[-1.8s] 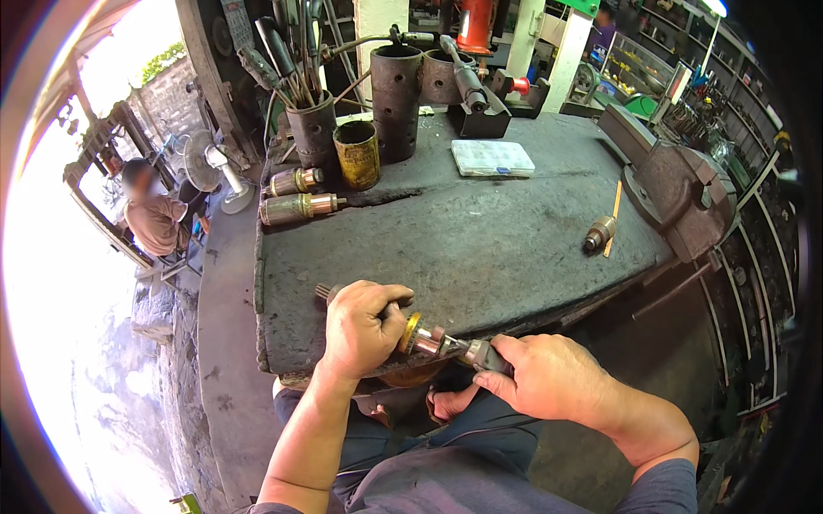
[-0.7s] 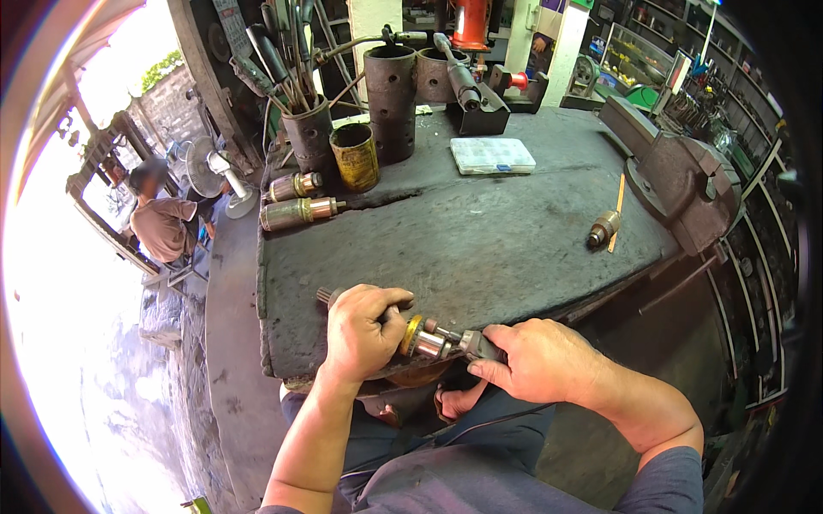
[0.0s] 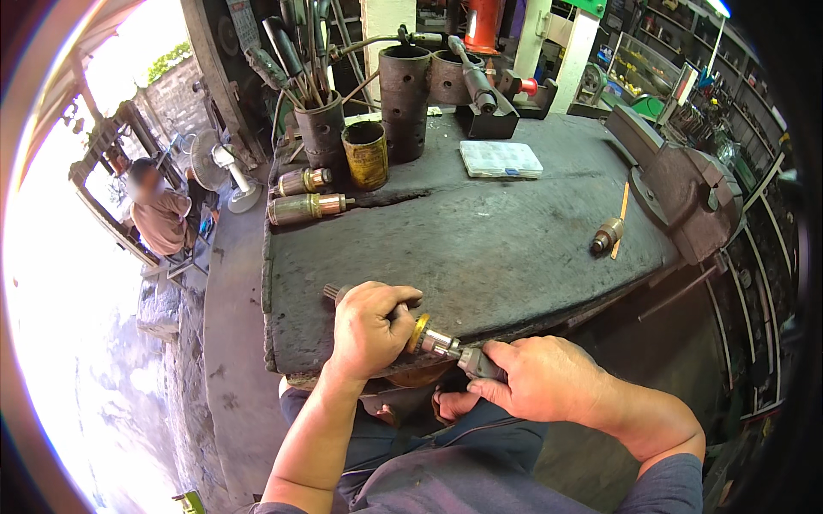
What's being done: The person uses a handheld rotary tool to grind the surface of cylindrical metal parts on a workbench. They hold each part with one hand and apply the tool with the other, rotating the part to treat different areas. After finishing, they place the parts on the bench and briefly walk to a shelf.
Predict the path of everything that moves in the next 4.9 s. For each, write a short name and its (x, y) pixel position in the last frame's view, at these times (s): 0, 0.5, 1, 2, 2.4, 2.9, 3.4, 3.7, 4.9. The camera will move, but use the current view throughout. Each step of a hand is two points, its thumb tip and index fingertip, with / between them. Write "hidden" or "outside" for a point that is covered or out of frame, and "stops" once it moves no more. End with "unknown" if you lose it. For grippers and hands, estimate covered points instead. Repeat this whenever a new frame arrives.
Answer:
small grinding stone bit: (431, 343) (435, 342) (437, 332) (435, 343) (439, 330) (438, 338) (438, 336) (434, 342) (449, 338)
right hand: (473, 385)/(504, 363) (477, 384)/(506, 363) (475, 382)/(504, 360) (476, 382)/(505, 357) (477, 380)/(505, 355) (479, 379)/(506, 355) (479, 379)/(507, 358) (477, 381)/(505, 360) (491, 382)/(514, 356)

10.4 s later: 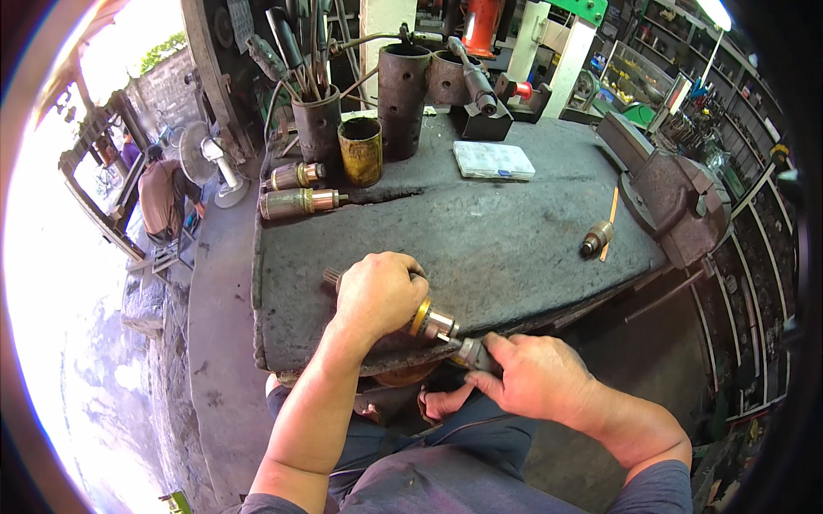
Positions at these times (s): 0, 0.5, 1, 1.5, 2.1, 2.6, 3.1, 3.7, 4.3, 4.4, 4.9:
dark handheld rotary tool: (496, 362) (501, 354) (500, 349) (497, 355) (497, 352) (496, 361) (503, 358) (505, 356) (505, 349) stops

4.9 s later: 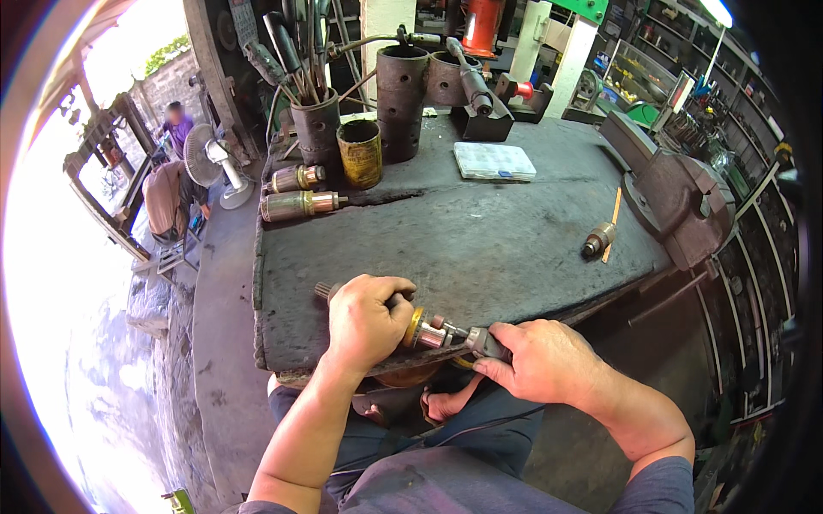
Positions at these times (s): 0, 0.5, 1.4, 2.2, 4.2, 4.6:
small grinding stone bit: (438, 321) (433, 322) (431, 326) (434, 323) (441, 340) (441, 331)

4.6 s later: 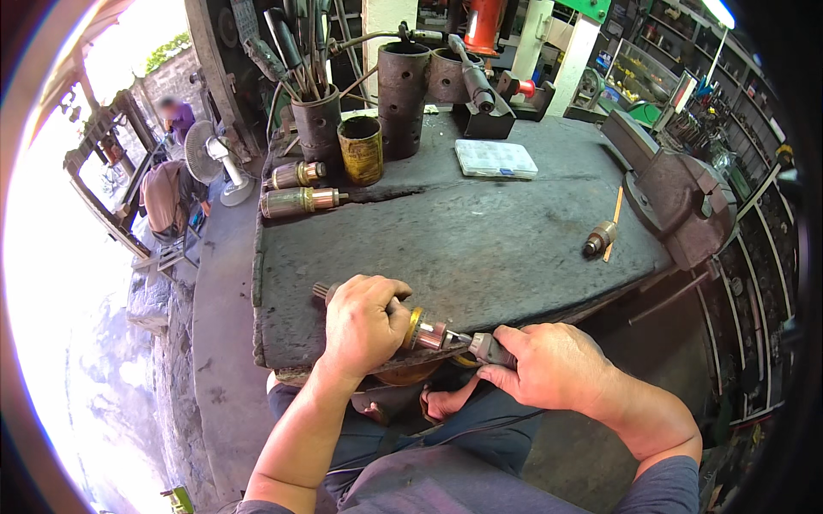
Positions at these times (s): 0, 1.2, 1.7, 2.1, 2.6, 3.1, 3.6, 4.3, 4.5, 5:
small grinding stone bit: (441, 329) (431, 332) (429, 327) (426, 337) (428, 336) (427, 339) (431, 330) (427, 336) stops
left hand: (394, 302)/(403, 294) (390, 325)/(399, 310) (390, 326)/(398, 311) (389, 327)/(398, 312) (389, 327)/(398, 312) (386, 321)/(398, 310) (387, 319)/(398, 308) (390, 323)/(399, 310) stops
right hand: (482, 378)/(508, 354) (472, 378)/(501, 358) (473, 371)/(502, 351) (471, 377)/(498, 358) (471, 379)/(500, 357) (468, 386)/(499, 360) (470, 380)/(500, 358) stops

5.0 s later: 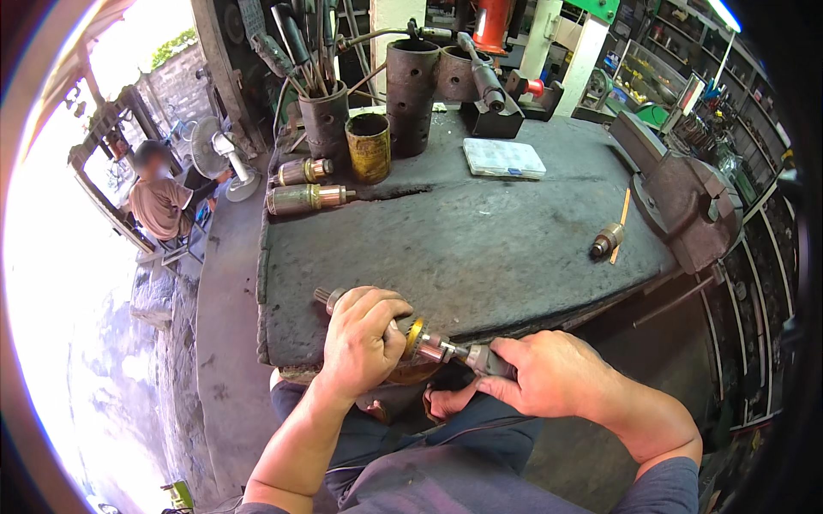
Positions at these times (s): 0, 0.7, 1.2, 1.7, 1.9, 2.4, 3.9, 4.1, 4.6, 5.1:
motor armature with yellow bands: (387, 326) (386, 328) (387, 320) (393, 287) (393, 289) (393, 301) stops
dark handheld rotary tool: (508, 366) (516, 364) (570, 356) (545, 358) (537, 360) (533, 372) (385, 422) (392, 439) (397, 432) (405, 432)
small grinding stone bit: (436, 341) (451, 329) (538, 283) (519, 266) (519, 266) (519, 266) (471, 364) (462, 375) (440, 404) hidden
left hand: (394, 326)/(404, 311) (394, 324)/(403, 309) (396, 307)/(400, 298) (411, 246)/(404, 235) (404, 268)/(397, 250) (401, 304)/(389, 278) (380, 393)/(407, 401) (410, 431)/(418, 417) (414, 438)/(412, 412) (420, 442)/(416, 414)
right hand: (480, 385)/(509, 364) (489, 386)/(519, 365) (544, 326)/(546, 337) (561, 325)/(536, 331) (553, 331)/(525, 330) (543, 352)/(518, 347) (478, 367)/(468, 361) (460, 385)/(447, 384) (448, 406)/(440, 400) (453, 403)/(444, 400)

